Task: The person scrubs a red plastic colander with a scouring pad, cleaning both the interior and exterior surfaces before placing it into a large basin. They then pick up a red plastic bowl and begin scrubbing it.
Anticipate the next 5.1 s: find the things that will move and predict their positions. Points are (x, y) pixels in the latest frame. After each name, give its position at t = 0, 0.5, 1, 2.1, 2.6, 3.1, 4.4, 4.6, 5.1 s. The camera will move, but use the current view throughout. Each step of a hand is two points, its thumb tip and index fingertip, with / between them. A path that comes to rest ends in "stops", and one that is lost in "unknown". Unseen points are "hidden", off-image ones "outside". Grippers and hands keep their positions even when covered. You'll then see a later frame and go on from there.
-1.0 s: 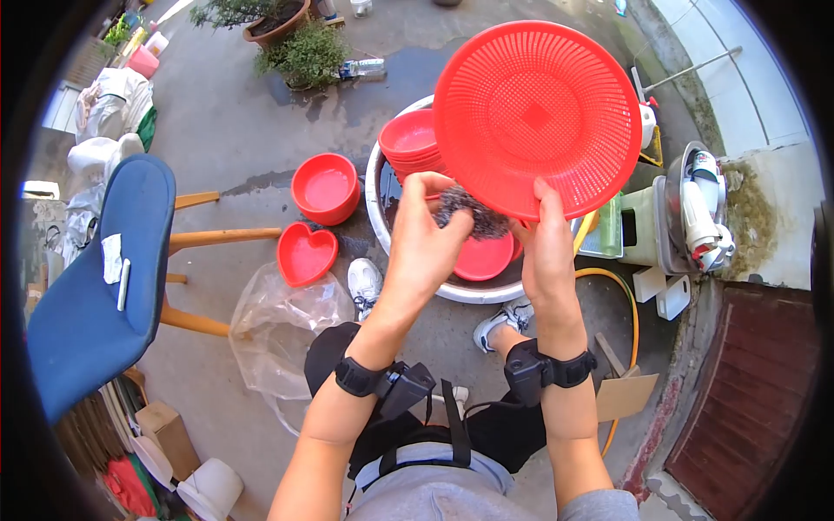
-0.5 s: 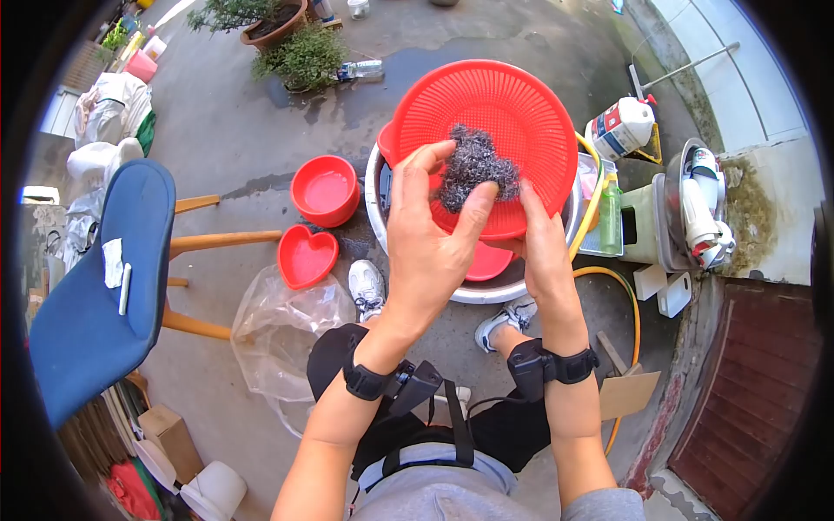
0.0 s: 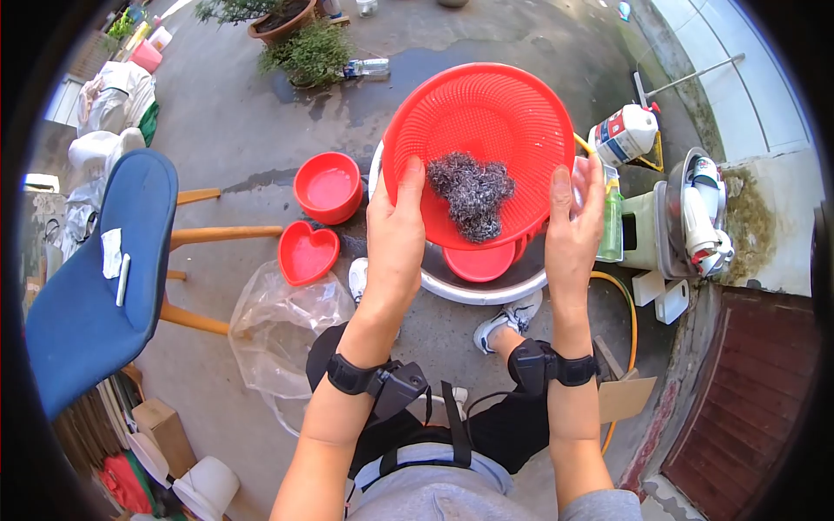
red plastic colander: (480, 154) (487, 161) (499, 168) (500, 177) (501, 179) (479, 162) (501, 194) (482, 228) (474, 235)
steel wool scouring pad: (470, 193) (501, 181) (484, 202) (503, 190) (507, 195) (502, 171) (437, 170) (428, 226) (422, 241)
left hand: (411, 157)/(420, 141) (425, 166)/(438, 153) (438, 183)/(435, 158) (443, 196)/(442, 164) (445, 197)/(442, 160) (431, 178)/(431, 167) (437, 179)/(419, 161) (425, 231)/(414, 218) (425, 251)/(423, 231)
right hand: (561, 168)/(582, 155) (490, 189)/(496, 158) (480, 203)/(487, 179) (493, 197)/(502, 180) (504, 197)/(512, 181) (477, 182)/(513, 131) (486, 243)/(480, 233) (467, 264)/(466, 252) (470, 263)/(462, 252)

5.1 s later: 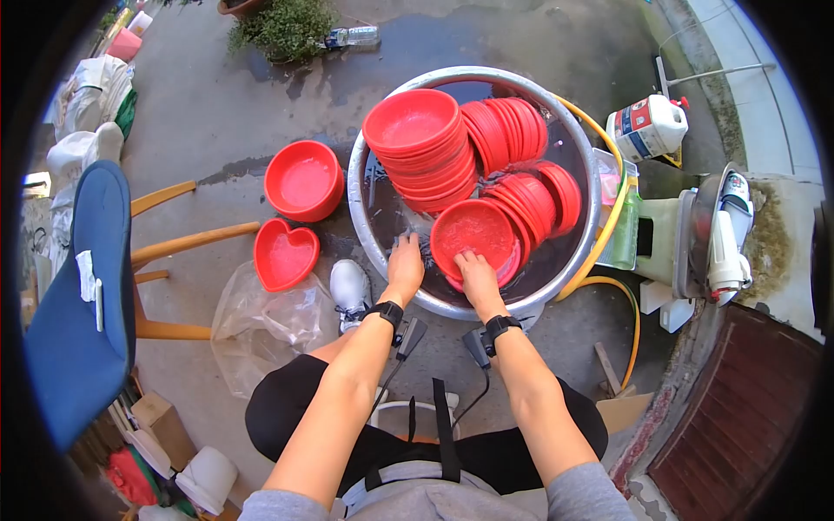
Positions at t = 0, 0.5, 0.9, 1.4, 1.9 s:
red plastic colander: (472, 238) (477, 245) (523, 208) (558, 210) (545, 223)
steel wool scouring pad: (412, 244) (423, 229) (442, 178) (474, 202) (501, 245)
left hand: (415, 256)/(413, 233) (416, 238)/(411, 221) (426, 183)/(412, 163) (464, 210)/(438, 169) (505, 275)/(509, 183)
right hand: (466, 271)/(457, 258) (474, 270)/(476, 259) (559, 207)/(541, 182) (631, 234)/(599, 190) (624, 234)/(580, 196)

